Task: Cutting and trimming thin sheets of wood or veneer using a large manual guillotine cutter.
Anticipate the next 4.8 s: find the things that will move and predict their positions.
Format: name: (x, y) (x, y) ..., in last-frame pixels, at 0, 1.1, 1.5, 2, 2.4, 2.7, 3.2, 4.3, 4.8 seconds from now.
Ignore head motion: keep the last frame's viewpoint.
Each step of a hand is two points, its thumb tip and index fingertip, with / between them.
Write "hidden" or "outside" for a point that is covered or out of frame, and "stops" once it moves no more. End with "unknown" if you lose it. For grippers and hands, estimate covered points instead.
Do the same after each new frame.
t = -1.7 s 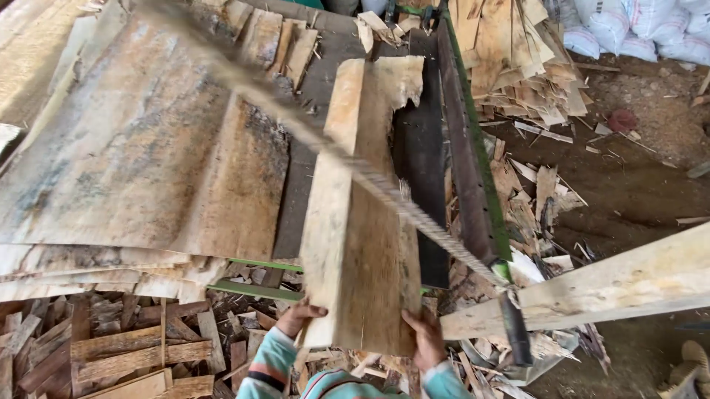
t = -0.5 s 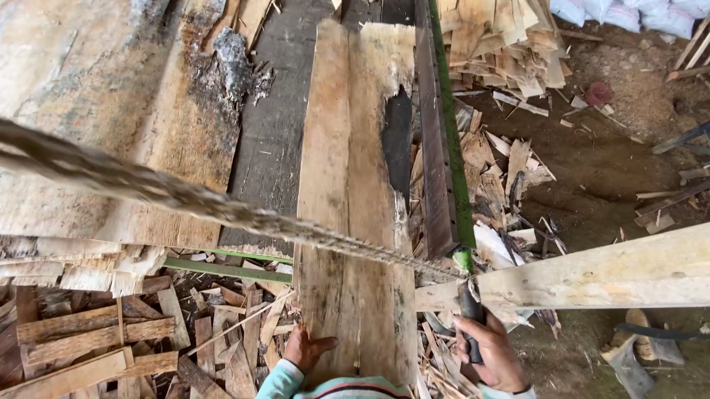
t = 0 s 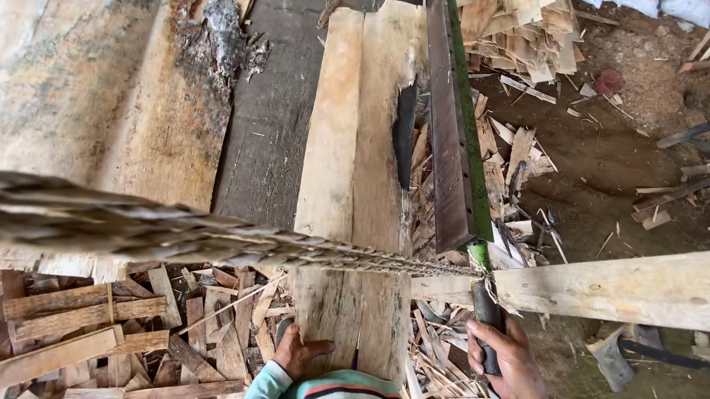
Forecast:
narrow veneer strip: (355, 188) (365, 156) (371, 140) (378, 144) (377, 130) (347, 147) (353, 173) (366, 167) (370, 150)
green guillotine blade arm with black handle: (458, 144) (422, 153) (440, 150) (447, 149) (427, 149) (430, 148) (449, 155) (443, 158) (438, 149)
left hand: (298, 327)/(324, 330) (334, 272)/(344, 261) (353, 227)/(361, 219) (369, 221)/(355, 212) (359, 216)/(350, 209) (329, 263)/(328, 261) (320, 279)/(299, 267) (316, 279)/(324, 268) (337, 256)/(341, 244)
right hand: (472, 325)/(470, 312) (428, 322)/(436, 311) (451, 315)/(460, 303) (453, 312)/(460, 298) (416, 319)/(429, 307) (434, 314)/(443, 310) (358, 298)/(367, 277) (444, 320)/(467, 299) (447, 320)/(462, 307)

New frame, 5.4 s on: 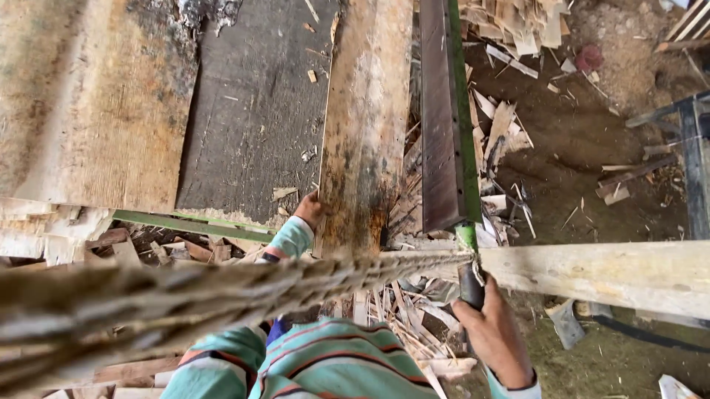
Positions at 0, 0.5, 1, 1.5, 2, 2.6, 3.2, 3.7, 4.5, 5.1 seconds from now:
narrow veneer strip: (366, 111) (362, 121) (365, 121) (376, 110) (364, 123) (351, 115) (257, 114) (187, 151) (124, 126) (184, 131)
green guillotine blade arm with black handle: (447, 122) (437, 130) (423, 131) (418, 139) (453, 142) (436, 132) (444, 126) (444, 132) (447, 137) (449, 136)
left hand: (330, 206)/(336, 207) (329, 213)/(336, 213) (330, 203)/(333, 189) (338, 182)/(341, 172) (299, 197)/(313, 206) (295, 201)/(297, 196) (247, 198)/(273, 203) (220, 220)/(228, 199) outside (132, 142)/(130, 144)
right hand: (447, 302)/(466, 275) (440, 299)/(456, 278) (422, 297)/(441, 280) (380, 298)/(397, 284) (438, 287)/(448, 284) (430, 284)/(437, 283) (432, 290)/(463, 280) (434, 292)/(457, 285) (439, 291)/(453, 276) (448, 286)/(462, 274)

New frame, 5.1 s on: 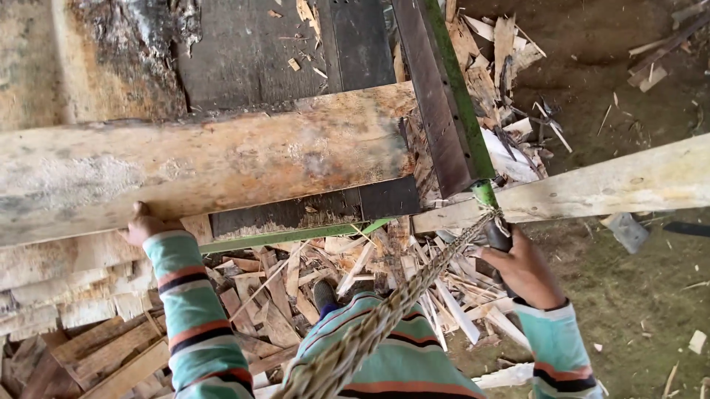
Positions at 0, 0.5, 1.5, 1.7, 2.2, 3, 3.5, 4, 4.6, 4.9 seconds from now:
narrow veneer strip: (177, 172) (187, 152) (188, 155) (182, 161) (200, 160) (344, 116) (355, 103) (363, 88) stops
green guillotine blade arm with black handle: (440, 94) (437, 96) (439, 100) (427, 110) (446, 97) (447, 96) (443, 102) (434, 96) (435, 84) (422, 90)
left hand: (133, 200)/(133, 201) (146, 189)/(138, 192) (208, 171)/(214, 180) (205, 179)/(203, 184) (180, 188)/(173, 182) (330, 264)/(321, 254) (338, 231)/(340, 223) (351, 186)/(339, 171) (350, 188)/(332, 173) (344, 191)/(336, 171)
right hand: (478, 253)/(490, 235) (473, 252)/(485, 237) (460, 252)/(473, 249) (449, 256)/(461, 247) (465, 259)/(479, 253) (463, 259)/(476, 247) (467, 265)/(476, 244) (469, 262)/(481, 235) (465, 257)/(476, 231) (454, 252)/(469, 227)

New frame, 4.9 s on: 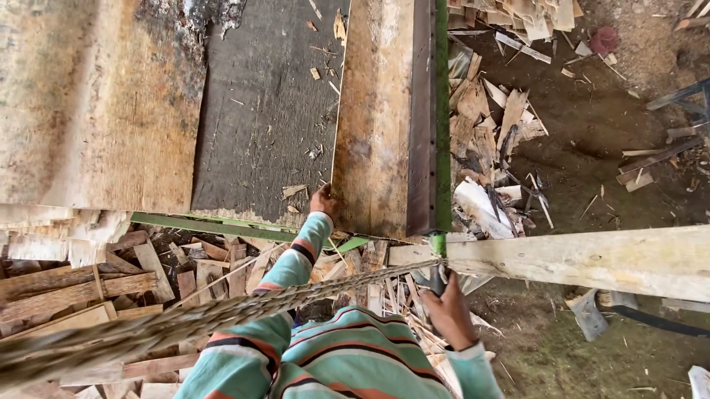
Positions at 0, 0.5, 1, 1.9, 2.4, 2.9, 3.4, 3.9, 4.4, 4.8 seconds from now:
narrow veneer strip: (374, 111) (378, 109) (348, 123) (133, 100) outside hidden hidden hidden hidden hidden
green guillotine blade arm with black handle: (428, 122) (425, 129) (433, 121) hidden hidden hidden (380, 116) stops
wide stained veneer sheet: (72, 89) (72, 89) (72, 89) (72, 89) (72, 89) (72, 89) (72, 89) (72, 89) (84, 72) (111, 108)
left hand: (335, 201)/(332, 181) (344, 201)/(334, 184) (265, 244)/(273, 235) (220, 291)/(213, 273) outside (102, 297)/(104, 285) (121, 241)/(129, 235) (123, 229)/(132, 224) (87, 209)/(90, 213) (140, 253)/(149, 251)
right hand: (427, 286)/(447, 265) (398, 288)/(410, 281) (432, 284)/(421, 286) (308, 272)/(307, 251) outside (185, 278)/(185, 258) (219, 247)/(236, 221) (209, 240)/(234, 216) (194, 204)/(214, 200) (207, 234)/(236, 208)

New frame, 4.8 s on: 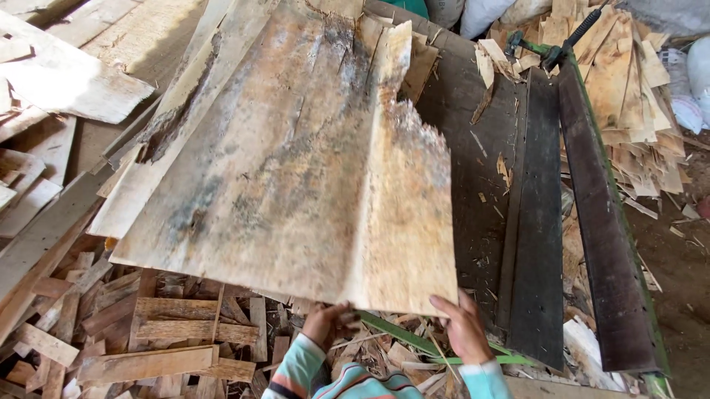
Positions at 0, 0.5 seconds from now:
wide stained veneer sheet: (305, 172) (353, 239)
left hand: (341, 299)/(338, 298) (365, 354)/(375, 359)
right hand: (432, 298)/(438, 280) (508, 366)/(507, 357)

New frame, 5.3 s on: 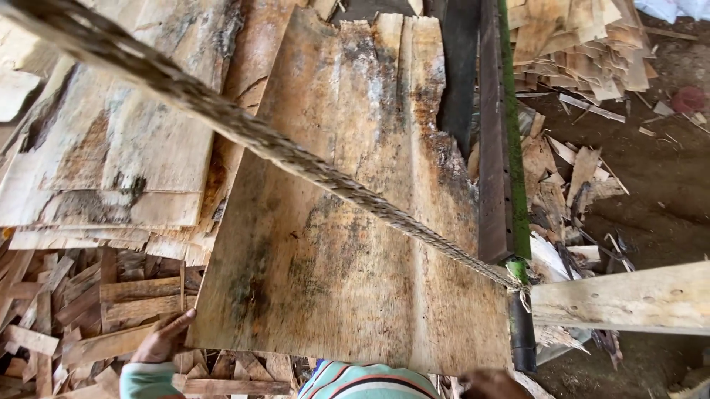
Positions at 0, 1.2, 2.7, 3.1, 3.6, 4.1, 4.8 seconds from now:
green guillotine blade arm with black handle: (500, 155) (499, 155) (500, 157) (511, 157) (511, 156) (517, 149) (506, 157)
wide stained veneer sheet: (355, 211) (374, 187) (363, 178) (394, 183) (393, 182) (387, 189) (363, 198)
left hand: (189, 306)/(192, 305) (246, 272)/(255, 248) (240, 249)/(243, 230) (297, 259)/(305, 225) (317, 239)/(313, 218) (282, 208)/(289, 194) (233, 246)/(252, 244)
right hand: (474, 366)/(464, 380) (501, 317)/(500, 310) (511, 315)/(505, 304) (526, 322)/(520, 315) (532, 321)/(523, 313) (540, 319)/(533, 302) (525, 323)/(515, 312)

